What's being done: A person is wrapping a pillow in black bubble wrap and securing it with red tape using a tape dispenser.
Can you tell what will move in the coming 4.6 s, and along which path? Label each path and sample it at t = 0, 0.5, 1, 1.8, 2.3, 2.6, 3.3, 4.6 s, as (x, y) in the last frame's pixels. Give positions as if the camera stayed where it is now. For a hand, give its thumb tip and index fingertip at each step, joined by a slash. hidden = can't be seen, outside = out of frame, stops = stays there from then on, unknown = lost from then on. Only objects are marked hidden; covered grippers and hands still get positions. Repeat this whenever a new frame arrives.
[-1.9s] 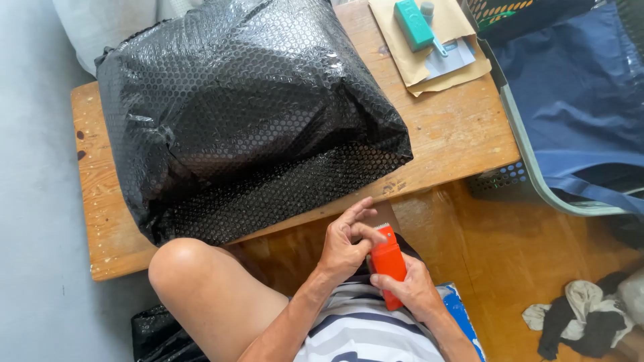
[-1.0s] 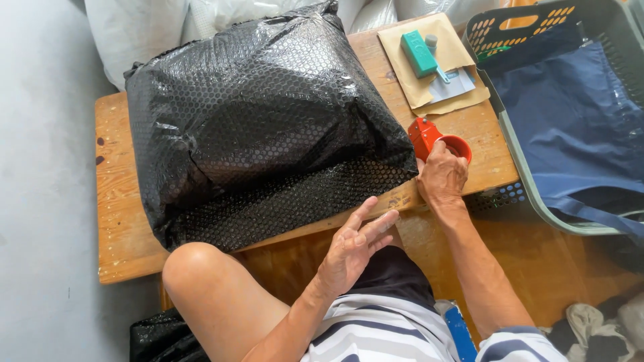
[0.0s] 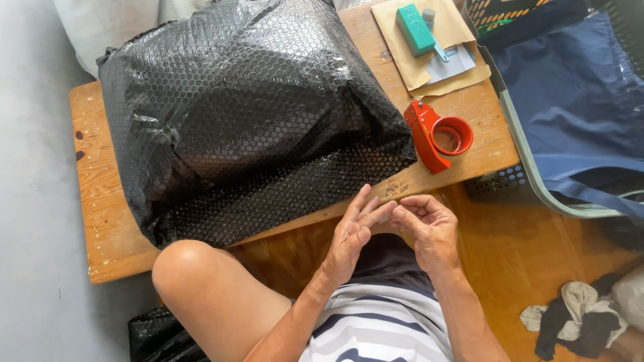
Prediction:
red tape dispenser: (437, 135) (437, 135) (437, 135) (437, 135) (437, 135) (437, 135) (437, 135) (412, 241)
piece of clear tape: (392, 208) (400, 218) (457, 203) (456, 181) (456, 178) (456, 179) hidden hidden
left hand: (366, 231)/(368, 185) (386, 249)/(376, 186) (396, 240)/(373, 186) (393, 236)/(377, 189) (390, 232)/(376, 190) (391, 231)/(377, 190) (388, 228)/(374, 189) (344, 201)/(372, 185)
right hand: (399, 211)/(406, 202) (406, 223)/(417, 216) (465, 201)/(481, 199) (468, 174)/(470, 183) (463, 172)/(469, 183) (462, 173)/(467, 184) (483, 180)/(482, 192) (417, 264)/(415, 248)

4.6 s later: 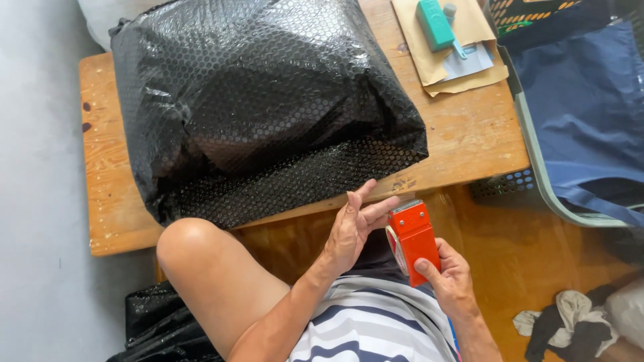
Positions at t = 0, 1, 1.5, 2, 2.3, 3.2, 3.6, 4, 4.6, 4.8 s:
red tape dispenser: (414, 241) (387, 250) (385, 251) (385, 255) (390, 255) (390, 256) (390, 256) (391, 256) (396, 252) (396, 252)
left hand: (348, 197)/(376, 183) (369, 209)/(363, 193) (367, 209)/(358, 185) (369, 209)/(358, 189) (370, 208)/(359, 187) (334, 192)/(361, 187) (369, 211)/(359, 182) (351, 202)/(355, 181) (383, 232)/(365, 180) (384, 232)/(367, 181)
right hand: (417, 264)/(416, 248) (387, 281)/(389, 258) (373, 278)/(378, 258) (377, 286)/(380, 266) (378, 281)/(382, 258) (378, 282)/(382, 266) (379, 282)/(384, 267) (379, 283)/(384, 269) (383, 278)/(388, 266) (384, 278)/(387, 264)

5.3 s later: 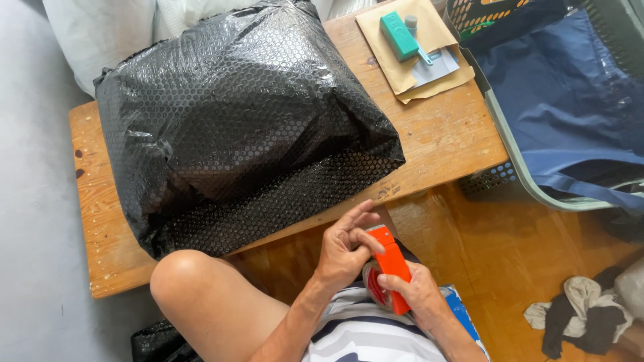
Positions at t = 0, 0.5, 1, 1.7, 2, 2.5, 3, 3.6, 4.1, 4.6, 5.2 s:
red tape dispenser: (388, 267) (437, 141) (416, 125) stops
piece of clear tape: hidden (374, 202) (366, 203) (383, 215) (386, 222) (465, 201) (499, 165) (487, 166) (490, 177) (491, 177) (426, 192)
left hand: (369, 248)/(371, 203) (356, 241)/(352, 184) (332, 235)/(344, 185) (370, 260)/(352, 191) (385, 276)/(365, 194) (384, 257)/(360, 193) (382, 246)/(361, 194) (382, 245)/(360, 195) (382, 245)/(362, 195) stops
right hand: (384, 281)/(382, 275) (413, 164)/(439, 157) (412, 161)/(410, 155) (393, 217)/(397, 212) (394, 226)/(400, 222) (476, 203)/(492, 194) (506, 161)/(533, 147) (493, 156)/(514, 140) (504, 176)/(502, 179) (502, 175)/(499, 176) (434, 190)/(436, 193)

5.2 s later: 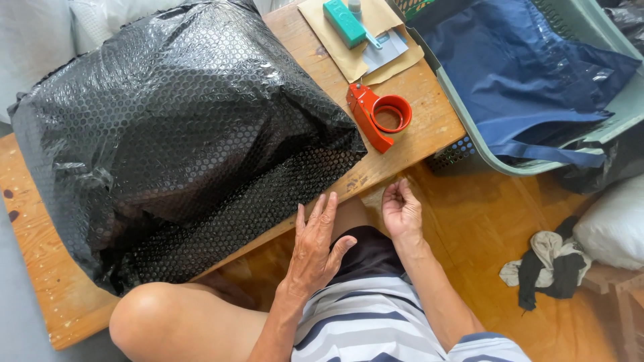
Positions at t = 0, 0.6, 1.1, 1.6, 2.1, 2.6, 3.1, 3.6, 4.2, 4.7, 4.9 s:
left hand: (356, 239)/(335, 195) (355, 238)/(333, 194) (354, 236)/(335, 192) (353, 232)/(333, 191) (350, 229)/(328, 190) (284, 204)/(250, 179) (218, 194)/(201, 131) (209, 163)/(208, 133) (217, 170)/(211, 137) (210, 169)/(213, 136) (237, 172)/(249, 141)
right hand: (405, 181)/(407, 183) (400, 171)/(401, 177) (399, 170)/(397, 174) (397, 170)/(394, 172) (419, 173)/(429, 179) (359, 163)/(362, 151) (255, 205)/(244, 190) (233, 194)/(230, 190) (245, 205)/(237, 189) (285, 189)/(282, 169) (280, 196)/(278, 177)

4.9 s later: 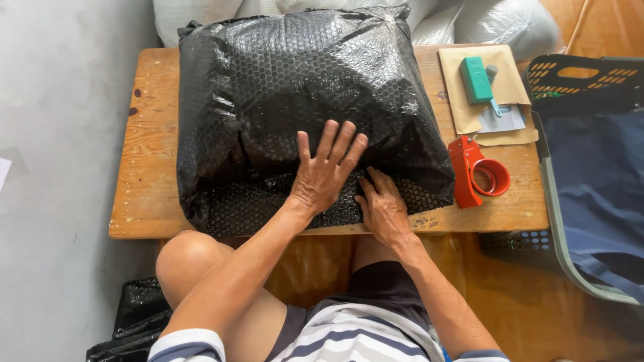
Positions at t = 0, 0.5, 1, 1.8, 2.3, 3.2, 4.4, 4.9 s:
left hand: (331, 159)/(362, 137) (380, 181)/(401, 162) (380, 179)/(392, 168) (385, 185)/(393, 163) (372, 183)/(394, 169) (344, 182)/(339, 160) (326, 144)/(329, 151) (338, 155)/(327, 158)
right hand: (357, 196)/(362, 179) (397, 207)/(409, 214) (395, 207)/(391, 220) (426, 182)/(432, 182) (353, 216)/(357, 212) (335, 212)/(333, 213) (331, 209)/(329, 215) (328, 211)/(324, 210)

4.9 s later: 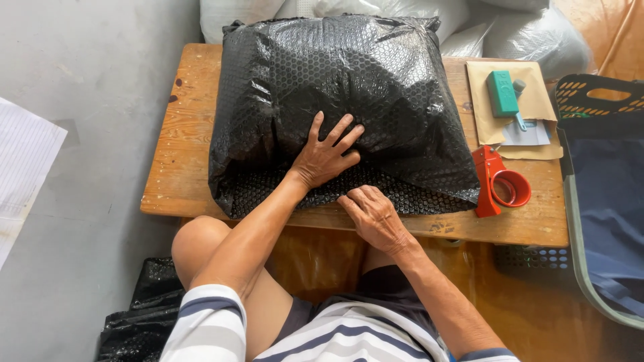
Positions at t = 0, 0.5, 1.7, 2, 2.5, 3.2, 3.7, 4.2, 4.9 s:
pillow in black bubble wrap: (336, 115) (335, 113) (338, 104) (339, 102) (336, 101) (337, 103) (332, 100) stops
left hand: (359, 150)/(347, 152) (359, 146)/(354, 149) (347, 137)/(347, 134) (348, 131)/(346, 133) (345, 130)/(344, 126) (350, 132)/(347, 131) (348, 128)/(345, 127) stops
right hand: (347, 201)/(342, 201) (348, 198)/(343, 200) (358, 132)/(363, 118) (358, 129)/(364, 117) (360, 129)/(360, 121) (364, 127)/(359, 119) (416, 245)/(411, 247) (485, 238)/(478, 235) (482, 237)/(484, 241)

